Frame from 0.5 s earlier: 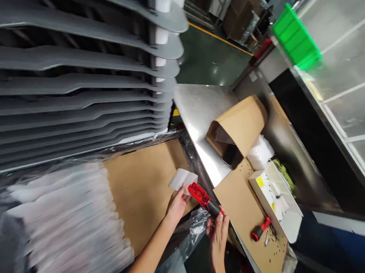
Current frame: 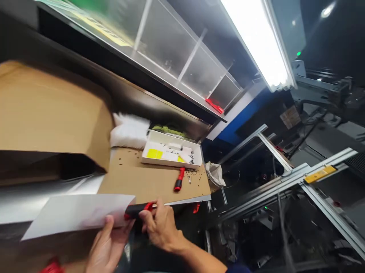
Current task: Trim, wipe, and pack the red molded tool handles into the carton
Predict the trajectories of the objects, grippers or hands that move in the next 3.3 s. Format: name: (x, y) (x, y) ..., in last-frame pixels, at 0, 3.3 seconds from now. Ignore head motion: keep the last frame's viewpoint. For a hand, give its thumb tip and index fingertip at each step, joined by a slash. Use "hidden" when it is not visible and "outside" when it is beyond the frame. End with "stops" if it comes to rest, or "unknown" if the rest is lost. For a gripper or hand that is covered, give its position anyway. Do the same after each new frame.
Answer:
left hand: (115, 218)/(120, 205) outside
right hand: (140, 211)/(144, 207) outside

